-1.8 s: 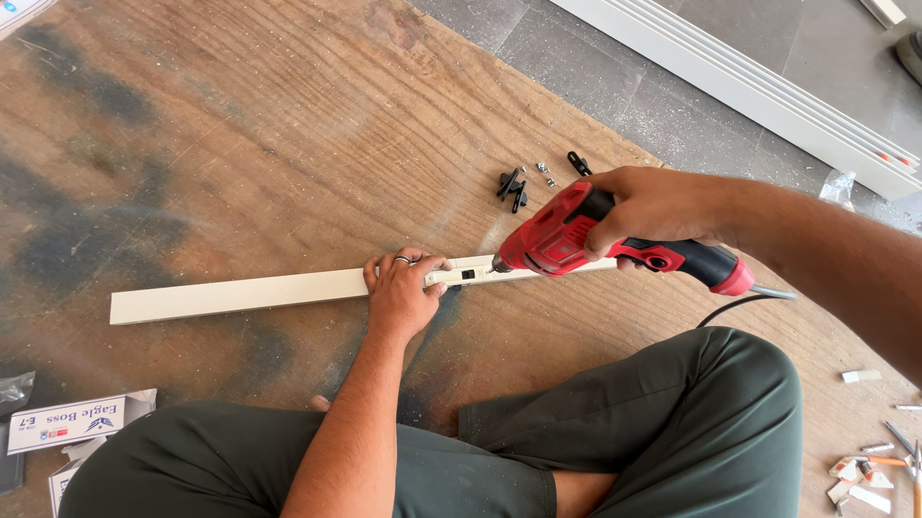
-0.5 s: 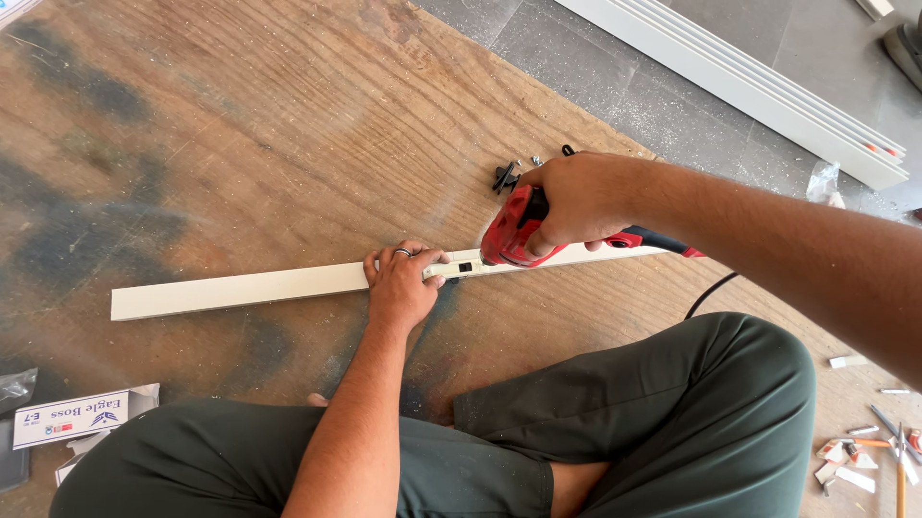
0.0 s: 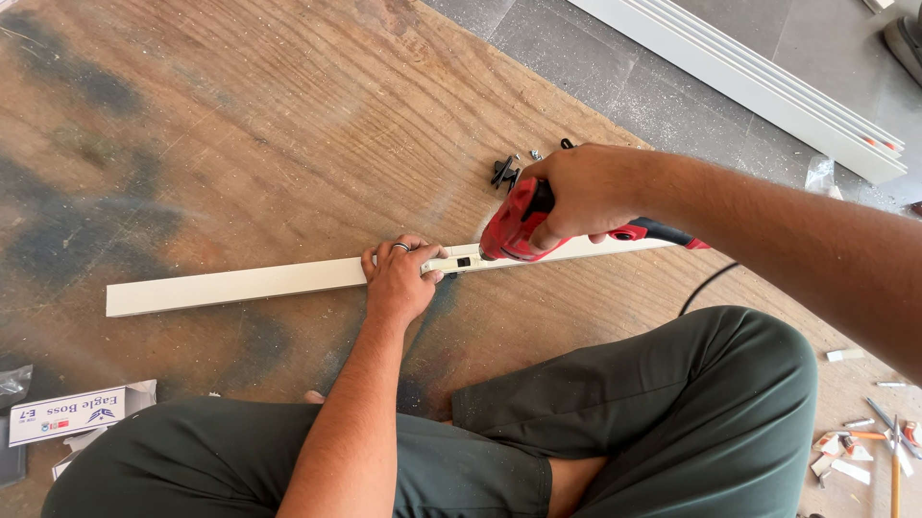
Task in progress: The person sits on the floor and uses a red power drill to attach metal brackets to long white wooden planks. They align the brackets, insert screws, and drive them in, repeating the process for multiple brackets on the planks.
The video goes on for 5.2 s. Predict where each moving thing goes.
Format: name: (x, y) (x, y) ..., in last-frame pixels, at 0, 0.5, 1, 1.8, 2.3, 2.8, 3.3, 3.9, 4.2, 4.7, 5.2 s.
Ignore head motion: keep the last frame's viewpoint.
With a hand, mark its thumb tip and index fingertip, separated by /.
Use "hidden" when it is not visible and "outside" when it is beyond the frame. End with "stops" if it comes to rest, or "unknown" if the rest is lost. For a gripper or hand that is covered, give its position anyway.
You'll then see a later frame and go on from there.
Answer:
red power drill: (527, 224) (526, 227) (523, 225) (518, 228) (515, 226) (515, 229) (517, 225) (510, 230) (515, 227) (608, 237) (638, 253)
left hand: (441, 277)/(442, 256) (439, 278)/(443, 258) (440, 278)/(442, 256) (439, 278)/(443, 258) (439, 277)/(443, 259) (439, 279)/(442, 258) (439, 275)/(440, 257) (475, 271)/(467, 252) (476, 271)/(467, 256) (479, 263)/(472, 255) (460, 233)/(458, 225)
right hand: (539, 252)/(531, 206) (538, 256)/(522, 207) (542, 256)/(524, 207) (540, 264)/(508, 205) (533, 258)/(524, 211) (538, 260)/(514, 205) (532, 260)/(521, 209) (530, 265)/(520, 223) (531, 259)/(524, 221) (605, 258)/(591, 222) (644, 285)/(618, 246)

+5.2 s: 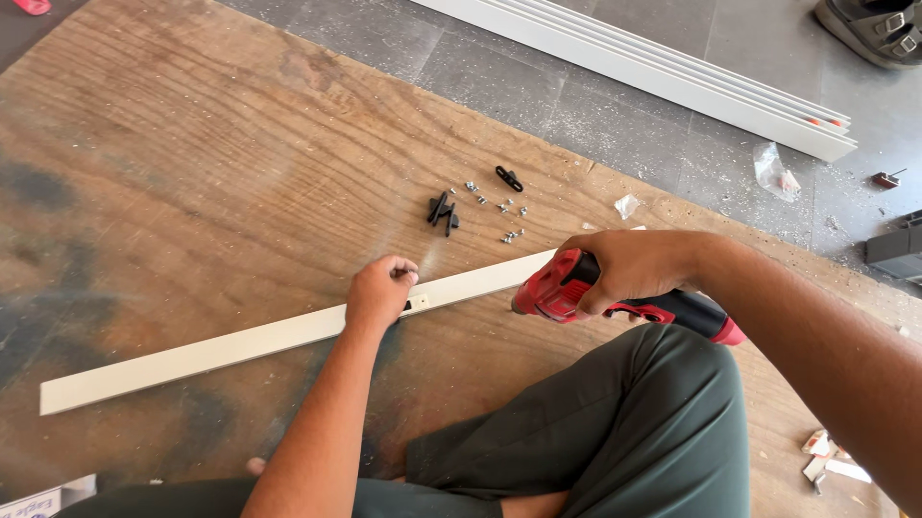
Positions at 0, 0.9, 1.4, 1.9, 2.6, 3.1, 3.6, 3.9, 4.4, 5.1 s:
red power drill: (576, 285) (566, 297) (570, 299) (533, 304) (509, 305) (515, 310) (511, 293) (495, 283) (463, 276) (422, 279)
small silver screw: hidden hidden hidden (401, 290) (390, 289) (399, 293) (420, 293) (419, 294) hidden hidden
left hand: (415, 275)/(413, 267) (511, 250)/(499, 245) (427, 277)/(431, 271) (386, 291)/(402, 294) (378, 288)/(393, 290) (388, 292)/(395, 292) (404, 294)/(430, 290) (403, 292)/(430, 291) (409, 292)/(430, 297) (375, 314)/(365, 310)
right hand: (583, 321)/(560, 278) (591, 336)/(555, 288) (582, 332)/(557, 282) (541, 339)/(523, 263) (518, 336)/(501, 265) (519, 343)/(503, 267) (506, 319)/(500, 253) (494, 310)/(485, 244) (461, 309)/(459, 255) (436, 312)/(433, 258)

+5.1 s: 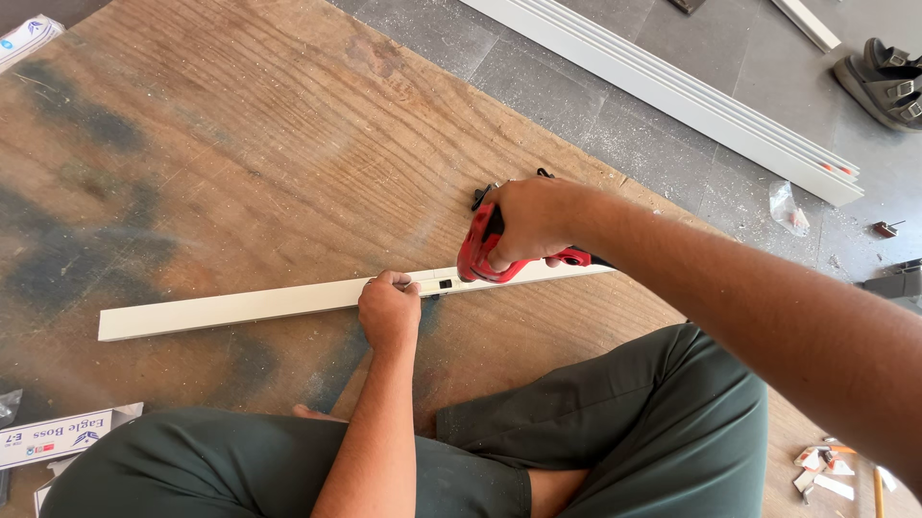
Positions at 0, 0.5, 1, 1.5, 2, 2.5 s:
red power drill: (487, 245) (483, 244) (534, 252) (599, 284) (586, 282) (522, 266)
left hand: (416, 286)/(407, 283) (418, 283)/(407, 279) (414, 280)/(403, 276) (465, 244)/(458, 229) (430, 248)/(432, 242) (382, 250)/(391, 250)
right hand: (500, 273)/(495, 229) (498, 273)/(494, 226) (543, 279)/(529, 232) (605, 310)/(602, 261) (591, 306)/(581, 250) (528, 293)/(521, 238)

